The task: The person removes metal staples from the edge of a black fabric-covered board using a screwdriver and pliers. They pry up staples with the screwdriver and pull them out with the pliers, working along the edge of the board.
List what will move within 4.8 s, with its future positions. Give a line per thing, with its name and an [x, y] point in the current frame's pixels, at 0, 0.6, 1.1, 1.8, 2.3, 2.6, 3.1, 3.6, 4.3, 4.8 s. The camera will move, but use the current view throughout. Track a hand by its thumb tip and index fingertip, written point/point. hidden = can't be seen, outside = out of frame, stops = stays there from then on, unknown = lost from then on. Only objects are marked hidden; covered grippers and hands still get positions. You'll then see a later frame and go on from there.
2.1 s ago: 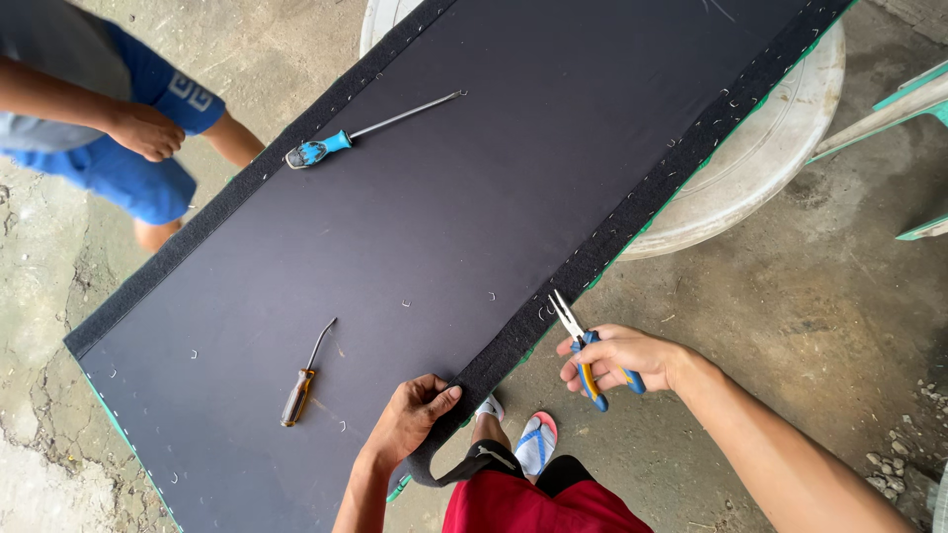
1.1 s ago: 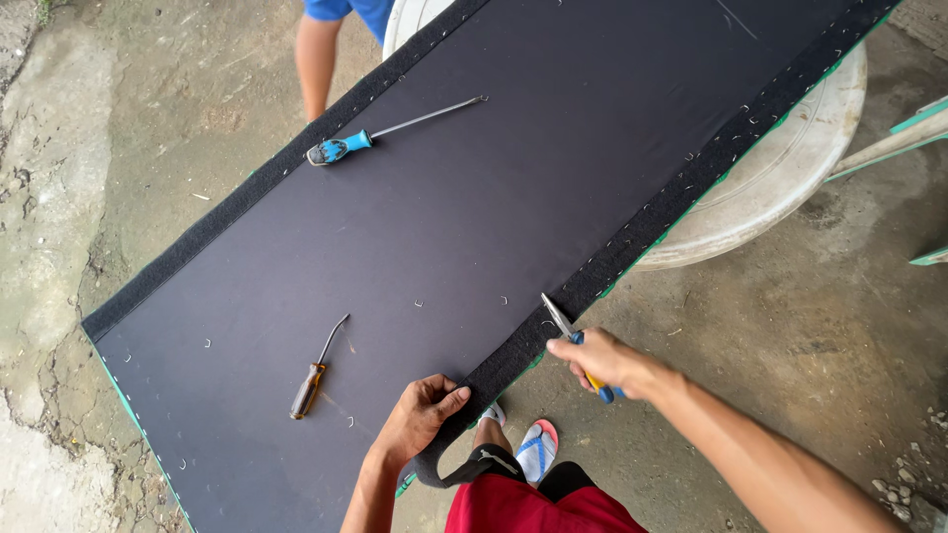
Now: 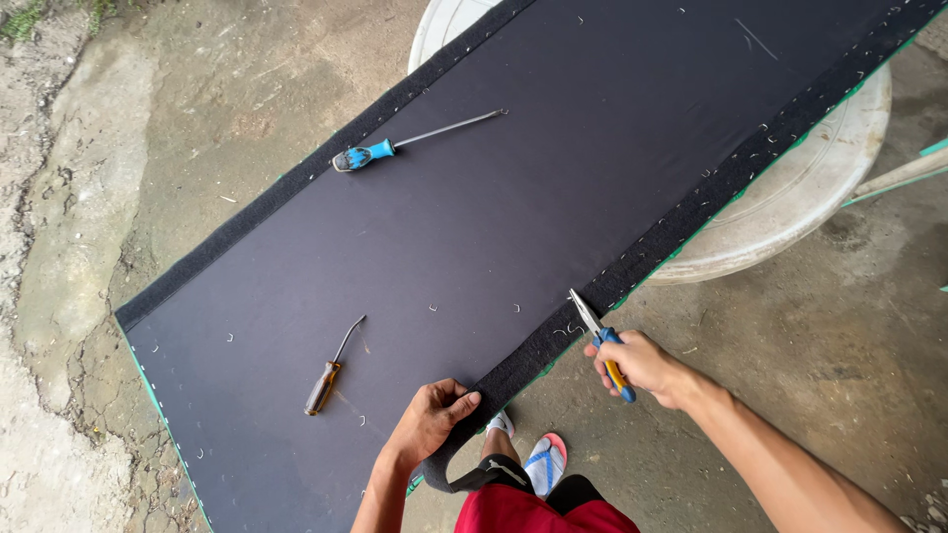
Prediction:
blue and yellow needle-nose pliers: [603, 338] [633, 346] [664, 350] [649, 351] [628, 368] [626, 365] [639, 374] [638, 367] [618, 355] [618, 342]
black fabric edge strip: [630, 266] [647, 265] [642, 298] [682, 248] [667, 244] stops
left hand: [479, 394]/[472, 409] [477, 377]/[478, 392] [550, 375]/[530, 363] [560, 346]/[546, 339] [547, 350]/[527, 336] [549, 353]/[527, 341] stops
right hand: [598, 355]/[587, 355] [626, 367]/[615, 337] [649, 356]/[641, 337] [646, 373]/[631, 355] [639, 393]/[606, 372] [638, 388]/[603, 368] [651, 401]/[616, 371] [649, 394]/[618, 365] [627, 369]/[602, 356] [624, 354]/[598, 349]

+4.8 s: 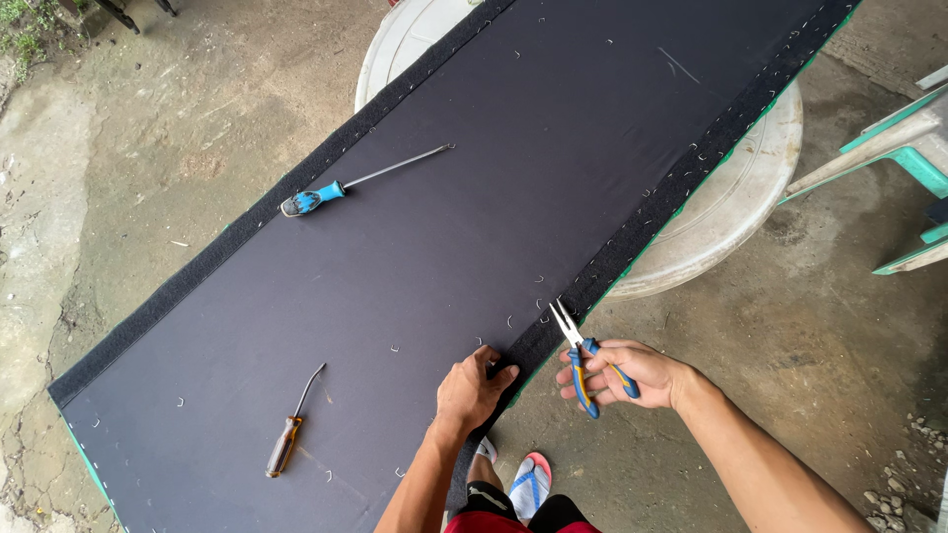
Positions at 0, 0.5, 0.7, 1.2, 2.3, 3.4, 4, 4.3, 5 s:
blue and yellow needle-nose pliers: [582, 351] [594, 354] [605, 362] [614, 360] [612, 346] [593, 340] [588, 341] [599, 331] [594, 326]
right hand: [589, 362]/[564, 358] [579, 367]/[577, 351] [601, 376]/[594, 351] [609, 376]/[605, 351] [611, 366]/[613, 350] [596, 345]/[580, 357] [571, 353]/[566, 350] [595, 335]/[581, 343] [587, 325]/[585, 346]

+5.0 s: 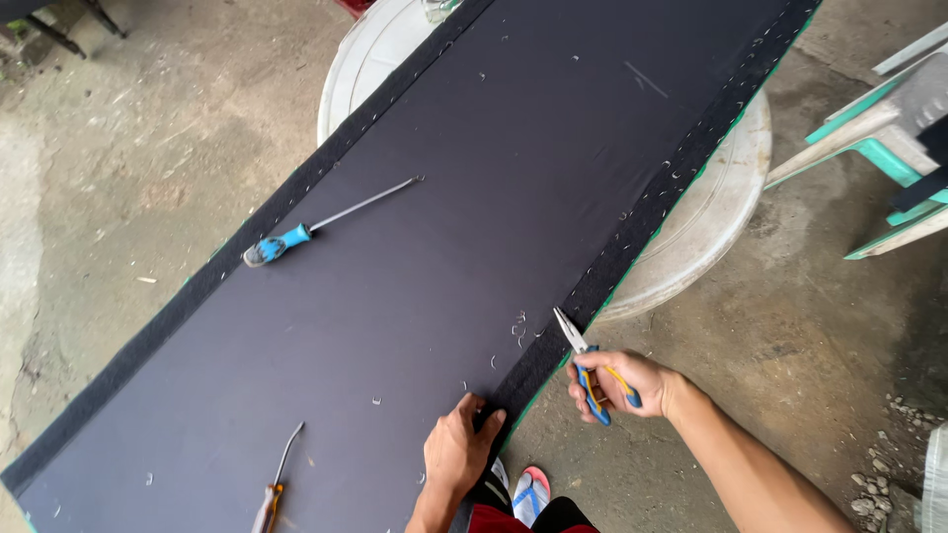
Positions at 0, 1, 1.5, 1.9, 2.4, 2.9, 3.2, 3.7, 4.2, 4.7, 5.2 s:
blue and yellow needle-nose pliers: [585, 357] [575, 376] [614, 381] [606, 371] [598, 347] [610, 363] [620, 348] [614, 345] [609, 328] [609, 331] [618, 323]
black fabric edge strip: [606, 271] [611, 270] [624, 259] [623, 258] [615, 261] [617, 263] [621, 260] [620, 261] [621, 253] stops
left hand: [504, 412]/[482, 407] [511, 403]/[489, 403] [535, 371]/[515, 380] stops
right hand: [578, 357]/[577, 379] [573, 388]/[583, 380] [620, 392]/[591, 386] [599, 381]/[600, 372] [593, 352]/[583, 365] [602, 373]/[588, 359] [615, 360]/[595, 357] [609, 360]/[596, 356] [604, 340]/[609, 332] [608, 348]/[606, 333] [621, 337]/[593, 338]

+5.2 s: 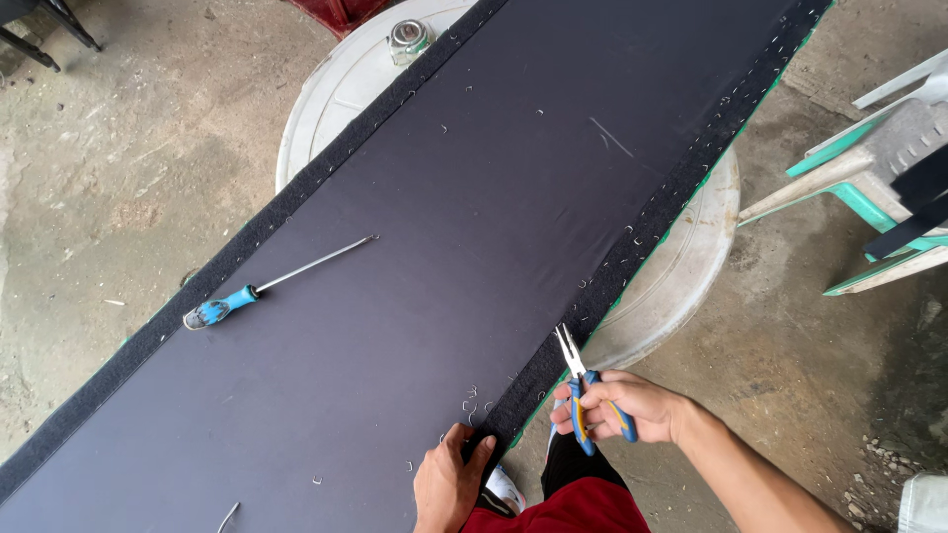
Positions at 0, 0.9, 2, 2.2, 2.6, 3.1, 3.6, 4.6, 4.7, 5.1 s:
blue and yellow needle-nose pliers: [582, 381] [577, 376] [619, 363] [621, 352] [617, 363] [616, 362] [605, 344] [638, 334] [640, 340] [625, 332]
right hand: [583, 398]/[557, 394] [578, 391]/[589, 385] [618, 381]/[625, 354] [635, 376]/[641, 335] [611, 368]/[600, 383] [609, 381]/[598, 368] [597, 353]/[599, 367] [647, 349]/[649, 335] [630, 354]/[627, 360] [618, 349]/[619, 353]

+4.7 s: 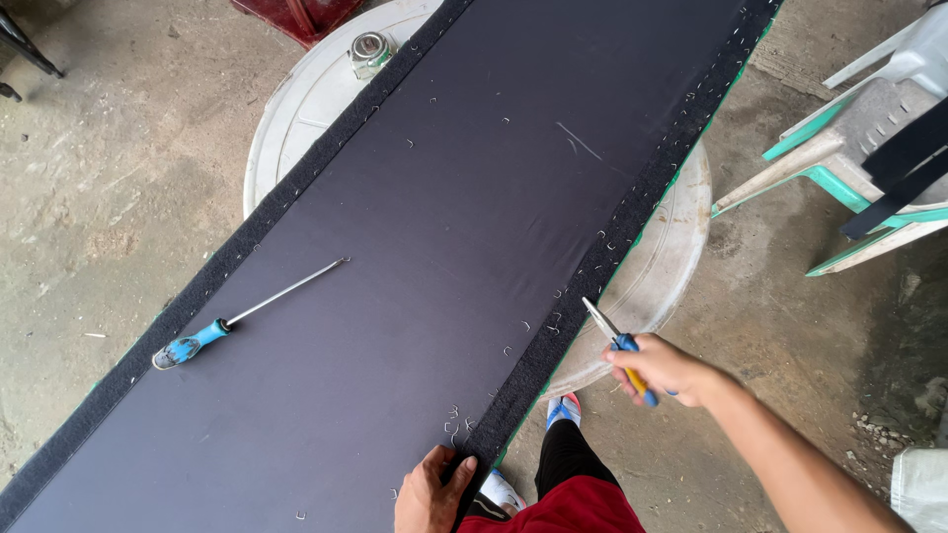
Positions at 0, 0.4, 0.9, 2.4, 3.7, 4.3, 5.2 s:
blue and yellow needle-nose pliers: [622, 343] [607, 336] [597, 334] [617, 324] [605, 334] [634, 317] [647, 315]
black fabric edge strip: [572, 311] [571, 311] [571, 309] [588, 285] [579, 309] stops
left hand: [473, 458]/[455, 464] [472, 459]/[454, 468] [473, 460]/[454, 462] [479, 453]/[466, 461] [489, 445]/[472, 449] [489, 445]/[477, 453] [478, 454]/[466, 463]
right hand: [613, 358]/[610, 364] [600, 354]/[602, 357] [597, 347]/[603, 333] [622, 340]/[594, 345] [601, 344]/[610, 341] [628, 327]/[606, 326] [636, 322]/[625, 309]

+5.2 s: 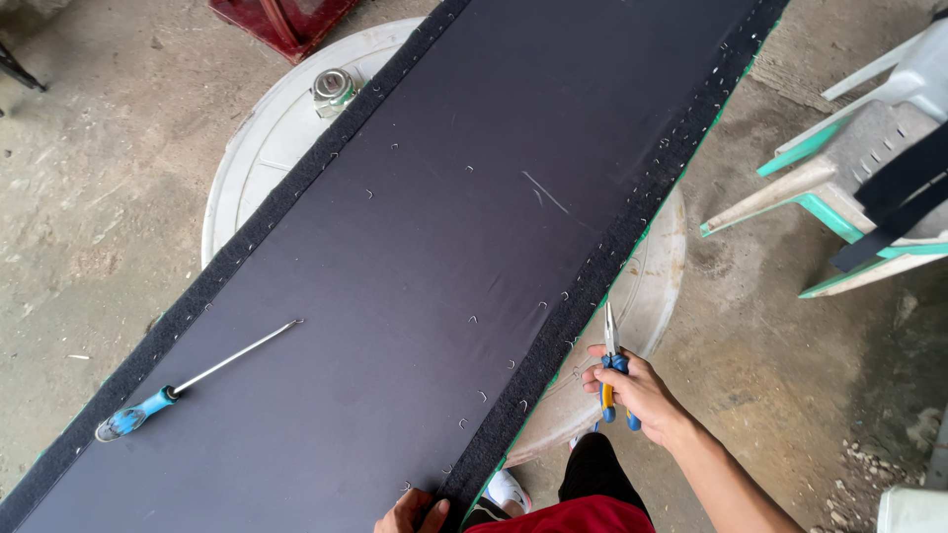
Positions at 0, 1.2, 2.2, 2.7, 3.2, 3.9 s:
blue and yellow needle-nose pliers: [613, 361] [614, 346] [608, 326] [608, 315] [609, 335] [622, 323]
black fabric edge strip: [550, 351] [549, 352] [543, 355] [545, 356] [542, 357] [532, 364]
right hand: [601, 370]/[592, 353] [604, 357]/[605, 341] [610, 340]/[587, 333] [592, 316]/[596, 334] [602, 349]/[588, 337] [616, 333]/[627, 326]

